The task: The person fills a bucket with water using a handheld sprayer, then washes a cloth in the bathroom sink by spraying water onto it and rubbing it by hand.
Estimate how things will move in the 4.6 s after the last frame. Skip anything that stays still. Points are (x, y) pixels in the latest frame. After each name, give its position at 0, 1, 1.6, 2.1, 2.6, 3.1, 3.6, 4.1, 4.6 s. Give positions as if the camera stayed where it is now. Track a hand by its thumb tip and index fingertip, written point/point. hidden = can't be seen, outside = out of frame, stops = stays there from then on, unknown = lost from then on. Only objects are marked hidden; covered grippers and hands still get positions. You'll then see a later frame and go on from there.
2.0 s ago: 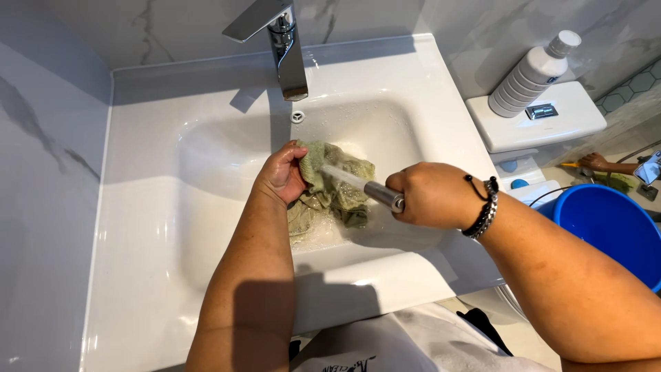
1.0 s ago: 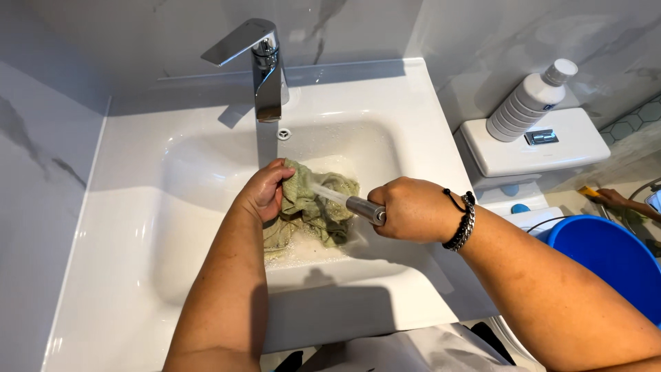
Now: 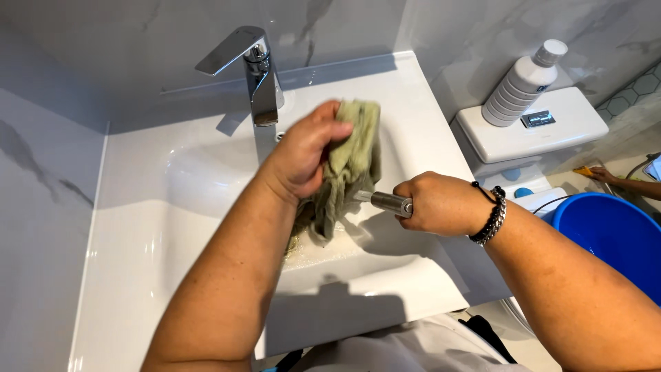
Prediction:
green cloth: (347, 165) (331, 172) (321, 186) (322, 182) (325, 177) (323, 148) (323, 191) (322, 199) (326, 204)
chrome handheld sprayer: (393, 204) (414, 198) (414, 193) (409, 183) (397, 192) (409, 183) (399, 191) (398, 195) (383, 205)
left hand: (348, 125)/(361, 116) (328, 124)/(338, 119) (320, 143)/(328, 140) (320, 140)/(326, 140) (321, 135)/(326, 132) (304, 87)/(319, 75) (316, 146)/(325, 142) (329, 145)/(331, 146) (343, 146)/(345, 148)
right hand: (402, 223)/(410, 214) (422, 217)/(428, 213) (422, 213)/(430, 206) (419, 203)/(426, 197) (409, 210)/(417, 204) (418, 203)/(423, 197) (408, 208)/(415, 203) (408, 211)/(417, 208) (395, 218)/(405, 214)

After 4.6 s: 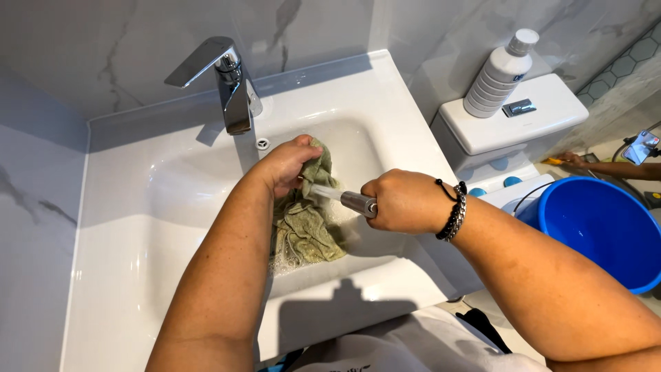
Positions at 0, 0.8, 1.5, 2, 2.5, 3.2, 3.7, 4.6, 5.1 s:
green cloth: (309, 207) (316, 209) (323, 207) (319, 204) (319, 206) (315, 201) (323, 133) (317, 188) (321, 176)
chrome handheld sprayer: (359, 204) (366, 206) (369, 217) (380, 200) (375, 211) (374, 213) (391, 196) (378, 206) (367, 215)
left hand: (320, 147)/(324, 149) (315, 164)/(311, 164) (320, 181)/(314, 180) (315, 163)/(323, 168) (318, 163)/(327, 166) (337, 146)/(339, 151) (316, 73)/(331, 80) (323, 132)/(327, 139) (321, 120)/(322, 123)
right hand: (372, 215)/(383, 211) (377, 220)/(384, 213) (379, 227)/(386, 225) (387, 211)/(394, 210) (386, 221)/(391, 219) (386, 222)/(392, 219) (395, 205)/(406, 206) (390, 215)/(399, 213) (382, 227)/(388, 221)

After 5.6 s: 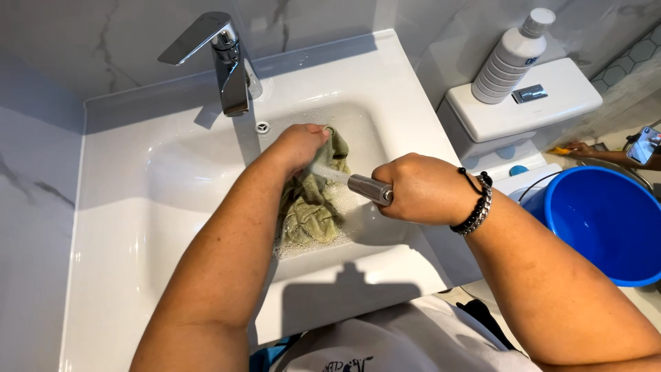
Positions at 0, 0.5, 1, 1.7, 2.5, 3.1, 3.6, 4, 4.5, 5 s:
chrome handheld sprayer: (371, 189) (367, 197) (375, 193) (377, 203) (380, 210) (379, 214) stops
left hand: (326, 134)/(325, 132) (337, 128)/(340, 126) (343, 128)/(344, 126) (307, 149)/(299, 151) (317, 145)/(316, 151) (296, 148)/(291, 153) (297, 152)/(291, 154) (295, 161)/(280, 165) (287, 149)/(291, 151) (297, 156)/(308, 154)
right hand: (382, 204)/(391, 199) (382, 212)/(388, 205) (384, 208)/(396, 202) (392, 217)/(395, 211) (393, 219)/(397, 215) (389, 221)/(398, 218) (384, 223)/(398, 223) stops

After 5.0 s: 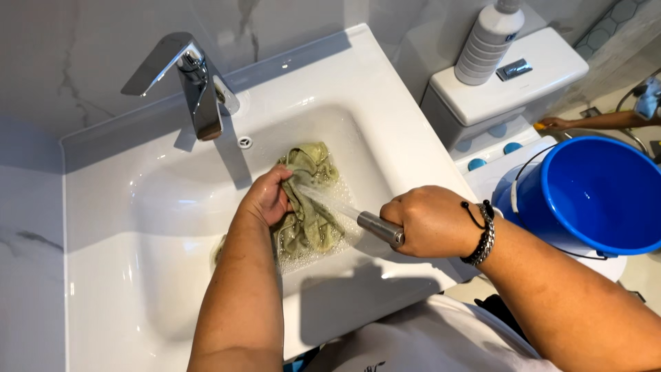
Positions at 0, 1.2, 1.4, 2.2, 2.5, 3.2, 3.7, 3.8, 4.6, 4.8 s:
green cloth: (308, 198) (331, 154) (322, 186) (319, 200) (320, 205) (322, 203) (324, 199) (324, 199) (323, 193) (324, 193)
chrome handheld sprayer: (381, 228) (403, 222) (402, 220) (391, 229) (395, 216) (395, 214) (389, 220) (387, 221) (387, 222) (387, 216)
left hand: (289, 170)/(300, 166) (276, 105)/(310, 101) (293, 130)/(315, 137) (314, 166)/(315, 158) (321, 175)/(317, 165) (320, 166)/(317, 165) (321, 164)/(312, 149) (321, 161)/(313, 148) (309, 150)/(303, 141) (307, 149)/(302, 141)
right hand: (386, 233)/(403, 232) (415, 231)/(422, 227) (414, 230)/(422, 226) (406, 239)/(410, 231) (407, 227)/(413, 221) (406, 226)/(410, 222) (403, 231)/(408, 224) (403, 230)/(408, 224) (402, 231)/(407, 225) (401, 225)/(407, 221)

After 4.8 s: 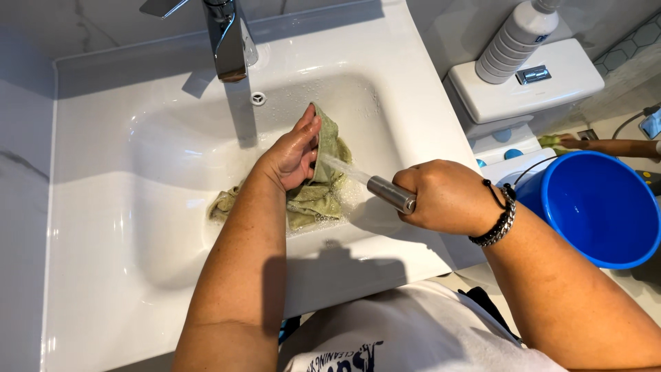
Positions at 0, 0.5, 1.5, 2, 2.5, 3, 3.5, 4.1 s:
chrome handheld sprayer: (391, 194) (393, 200) (396, 192) (391, 200) (395, 198) (385, 209) (383, 215) (391, 199)
left hand: (319, 115)/(311, 109) (289, 109)/(309, 96) (326, 137)/(328, 134) (329, 136)/(335, 127) (320, 128)/(330, 137) (324, 148)/(322, 132) (326, 139)/(319, 127) (327, 130)/(328, 128)
right hand: (404, 205)/(410, 202) (409, 214)/(413, 208) (408, 206)/(413, 199) (407, 210)/(411, 206) (408, 206)/(414, 204) (403, 217)/(406, 214) (401, 222)/(406, 221) (404, 209)/(408, 205)

